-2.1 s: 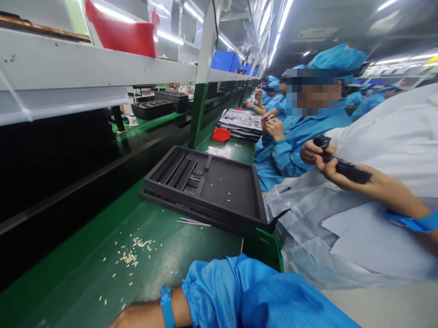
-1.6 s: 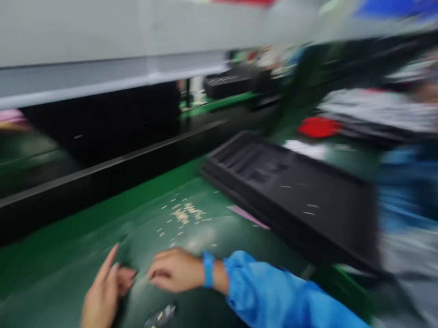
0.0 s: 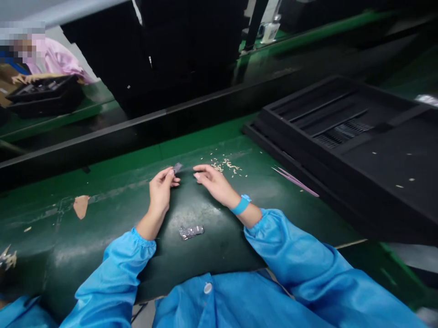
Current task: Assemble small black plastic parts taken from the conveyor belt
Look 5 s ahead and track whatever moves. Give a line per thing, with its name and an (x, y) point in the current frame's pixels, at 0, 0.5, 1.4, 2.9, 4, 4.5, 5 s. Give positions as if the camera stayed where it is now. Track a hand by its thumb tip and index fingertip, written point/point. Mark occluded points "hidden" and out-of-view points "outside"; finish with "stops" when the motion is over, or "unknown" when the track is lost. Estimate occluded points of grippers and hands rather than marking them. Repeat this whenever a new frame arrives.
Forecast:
small black plastic part: (177, 169) (191, 186) (191, 188) (191, 184) (193, 188) (187, 239) (192, 233)
small black plastic part: (86, 169) (86, 169) (86, 169) (86, 169) (86, 169) (86, 169) (125, 174)
left hand: (175, 173)/(174, 171) (196, 189)/(195, 186) (196, 191)/(197, 193) (196, 187)/(197, 184) (193, 184)/(190, 185) (179, 175)/(179, 171) (126, 158)/(118, 156)
right hand: (195, 177)/(193, 170) (194, 184)/(189, 173) (192, 186)/(185, 181) (197, 180)/(190, 176) (194, 190)/(194, 192) (194, 244)/(194, 244) (183, 233)/(183, 226)

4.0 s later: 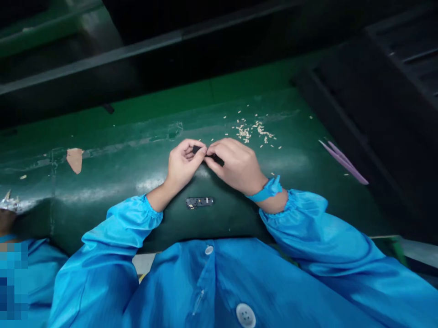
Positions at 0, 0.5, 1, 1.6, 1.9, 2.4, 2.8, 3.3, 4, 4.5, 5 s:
small black plastic part: (207, 155) (192, 209) (200, 206) stops
small black plastic part: (109, 108) (109, 108) (151, 125) (209, 149) (214, 150) (209, 154) (207, 155) (207, 151) (212, 152) (215, 153) (208, 153)
left hand: (208, 150)/(203, 150) (190, 136)/(189, 130) (120, 105)/(109, 101) (204, 143)/(200, 143) (215, 155)/(213, 158) (213, 157)/(210, 164) (212, 158)/(202, 168) (215, 154)/(215, 151) (214, 157)/(213, 161) (214, 159)/(216, 160) (205, 145)/(202, 146)
right hand: (208, 157)/(207, 159) (200, 215)/(199, 214) (190, 204)/(189, 197) (215, 142)/(213, 136) (210, 148)/(204, 141) (209, 150)/(201, 145) (210, 151)/(203, 148) (223, 141)/(220, 137) (209, 152)/(205, 147) (209, 155)/(207, 148) (210, 156)/(208, 159)

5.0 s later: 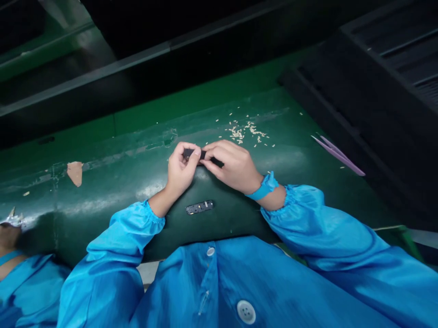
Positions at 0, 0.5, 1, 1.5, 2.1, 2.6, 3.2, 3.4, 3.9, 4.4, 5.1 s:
small black plastic part: (202, 156) (194, 210) (189, 213) (192, 208) stops
small black plastic part: (47, 140) (47, 140) (47, 140) (47, 140) (86, 122) (164, 130) (203, 146) (206, 152) stops
left hand: (199, 148)/(196, 149) (174, 131)/(188, 139) (171, 133)/(183, 142) (82, 128)/(84, 121) (98, 128)/(91, 119) (162, 128)/(151, 121) (204, 146)/(201, 140) (212, 154)/(213, 153) (209, 155)/(210, 158) (207, 157)/(209, 159) (208, 156)/(211, 149)
right hand: (205, 158)/(203, 161) (202, 214)/(203, 210) (195, 219)/(190, 212) (192, 182)/(190, 179) (191, 181)/(189, 183) (191, 167)/(180, 161) (213, 136)/(207, 131) (204, 146)/(198, 138) (206, 149)/(193, 143) (206, 150)/(194, 145) (212, 148)/(200, 142)

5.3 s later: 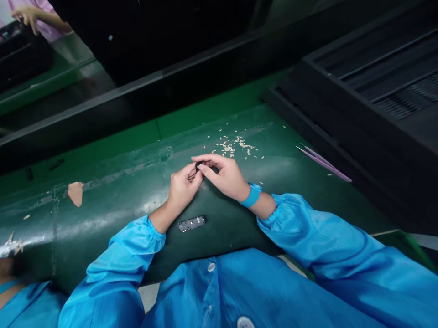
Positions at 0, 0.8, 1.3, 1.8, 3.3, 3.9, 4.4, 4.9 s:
small black plastic part: (199, 168) (199, 168) (199, 166) (201, 168) (200, 166) (203, 167) (192, 165) (182, 213)
left hand: (202, 171)/(206, 165) (203, 171)/(205, 165) (203, 170)/(205, 164) (203, 172)/(206, 168) (204, 171)/(207, 168) (205, 172)/(206, 166) (198, 164)/(193, 159) (159, 148)/(169, 141)
right hand: (201, 167)/(193, 160) (204, 165)/(195, 160) (200, 167)/(196, 161) (203, 166)/(197, 163) (199, 167)/(194, 162) (201, 170)/(197, 162) (196, 172)/(198, 170) (196, 211)/(191, 212)

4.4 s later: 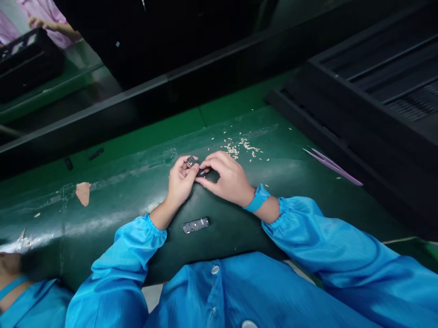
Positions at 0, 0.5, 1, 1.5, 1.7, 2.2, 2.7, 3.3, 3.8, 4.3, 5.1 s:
small black plastic part: (196, 167) (186, 214) (189, 233) (196, 224) stops
small black plastic part: (96, 154) (96, 154) (96, 154) (108, 142) (112, 138) (217, 154) (211, 167) (208, 169) (210, 167) (208, 167) (204, 170)
left hand: (202, 166)/(197, 161) (164, 150)/(173, 143) (176, 153)/(171, 143) unknown
right hand: (200, 174)/(202, 171) (200, 213)/(194, 214) (198, 236)/(194, 234) (186, 212)/(186, 207) (187, 191)/(188, 187) (206, 161)/(209, 156) (204, 167)/(198, 160) (206, 167)/(196, 163) (214, 165)/(207, 158) (206, 167)/(202, 163) (202, 175)/(201, 171)

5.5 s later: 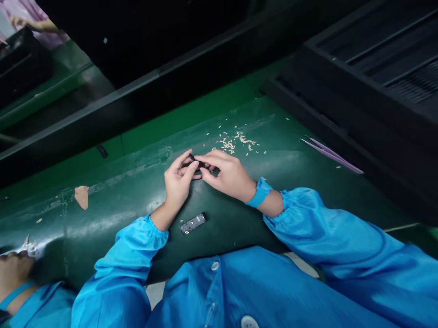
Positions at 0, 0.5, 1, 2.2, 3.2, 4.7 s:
small black plastic part: (199, 163) (196, 193) (188, 230) (194, 228) (194, 228) hidden
small black plastic part: (103, 151) (103, 151) (103, 151) hidden (200, 170) hidden
left hand: (197, 162)/(191, 150) (162, 149)/(175, 144) (177, 149)/(181, 146) (204, 179)/(210, 174) (206, 171)/(208, 174) unknown
right hand: (204, 168)/(192, 160) (201, 194)/(192, 195) (195, 232)/(190, 233) (196, 174)/(192, 169) (203, 165)/(191, 162) (209, 143)/(194, 141)

